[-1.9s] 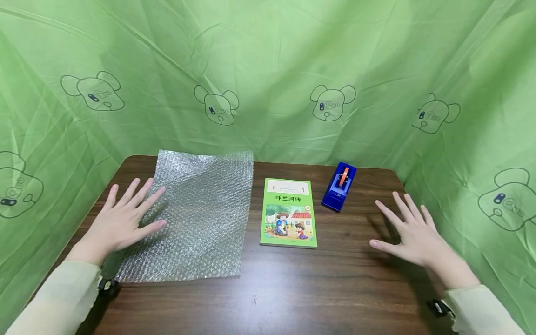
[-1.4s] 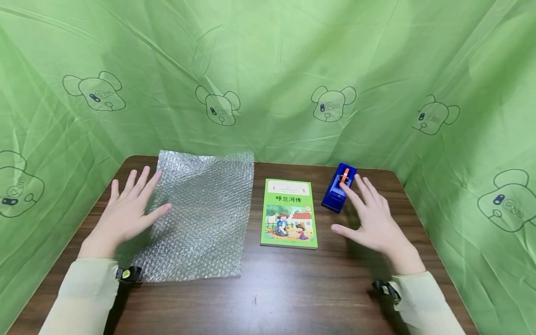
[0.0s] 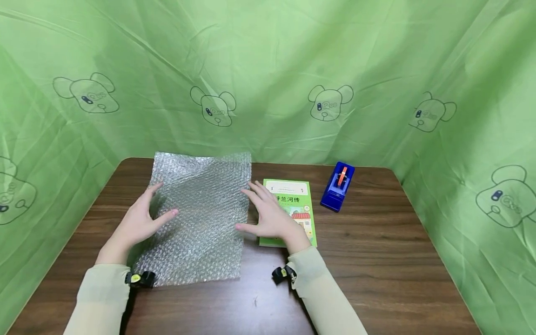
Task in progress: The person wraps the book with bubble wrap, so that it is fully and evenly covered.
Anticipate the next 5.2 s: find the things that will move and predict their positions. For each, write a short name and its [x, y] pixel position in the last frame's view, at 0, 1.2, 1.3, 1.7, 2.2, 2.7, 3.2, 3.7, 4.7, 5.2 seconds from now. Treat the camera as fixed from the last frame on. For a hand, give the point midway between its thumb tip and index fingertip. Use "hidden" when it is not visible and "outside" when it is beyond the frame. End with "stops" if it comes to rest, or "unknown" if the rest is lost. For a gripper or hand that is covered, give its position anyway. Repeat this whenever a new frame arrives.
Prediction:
clear bubble wrap sheet: [194, 216] [195, 215] [195, 215] [197, 214] [200, 214] [201, 214] [202, 212] [204, 212] stops
left hand: [164, 196] [167, 212] [167, 213] [167, 216] [171, 215] [173, 216] [171, 212] [172, 210] [173, 213] [174, 213]
right hand: [236, 207] [230, 216] [230, 217] [229, 219] [229, 222] [228, 227] [227, 225] [229, 224] [231, 226] [231, 230]

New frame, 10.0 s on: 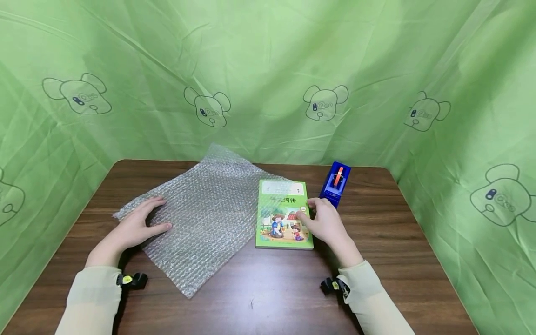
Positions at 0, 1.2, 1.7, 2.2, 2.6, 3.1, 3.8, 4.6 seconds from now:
right hand: [302, 208] [299, 216] [297, 221] [296, 224] [297, 222] [299, 221] [298, 216] [305, 208]

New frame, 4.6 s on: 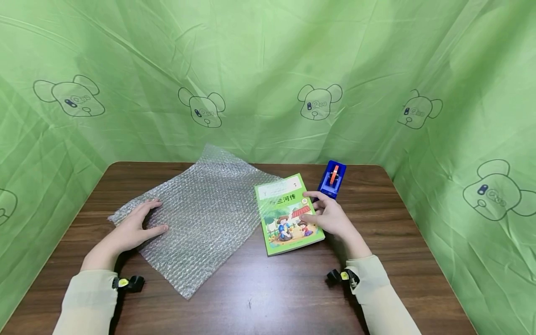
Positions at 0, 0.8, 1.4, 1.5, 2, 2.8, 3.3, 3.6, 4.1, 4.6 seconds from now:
clear bubble wrap sheet: [199, 213] [201, 214] [203, 214] [203, 214] [203, 213] [219, 216] [223, 216] [225, 217] [224, 216] hidden
green illustrated book: [288, 213] [308, 202] [307, 192] [307, 190] [291, 190] [288, 192] [272, 196] [260, 197] [238, 192] [229, 202]
left hand: [160, 217] [161, 217] [160, 218] [160, 217] [157, 217] [169, 220] [171, 223] stops
right hand: [302, 207] [322, 189] [327, 182] [327, 180] [314, 181] [310, 182] [295, 185] [281, 185] [259, 180] [249, 191]

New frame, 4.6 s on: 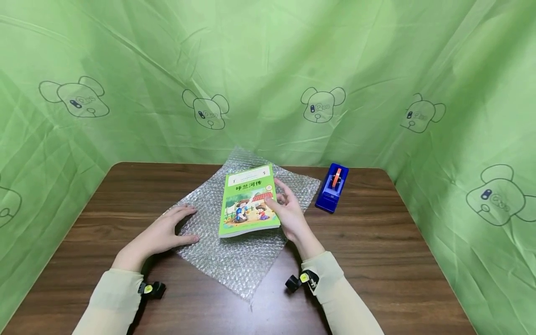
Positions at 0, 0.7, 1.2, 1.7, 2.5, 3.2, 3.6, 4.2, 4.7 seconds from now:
green illustrated book: [250, 201] [244, 208] stops
right hand: [268, 189] [260, 199] [262, 203] [261, 205] [263, 205] [260, 208] [260, 210] stops

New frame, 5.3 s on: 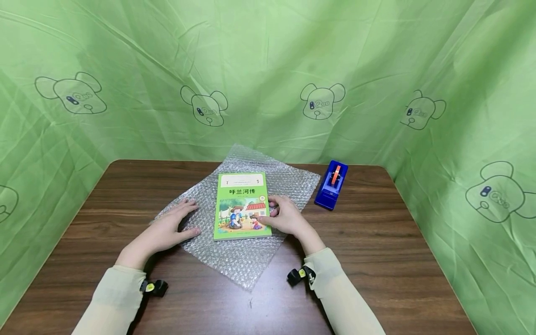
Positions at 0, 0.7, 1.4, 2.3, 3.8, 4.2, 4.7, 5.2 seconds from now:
left hand: [196, 219] [205, 222] [219, 240] [218, 246] [215, 232] stops
right hand: [261, 210] [259, 219] [260, 240] [260, 238] [267, 230] stops

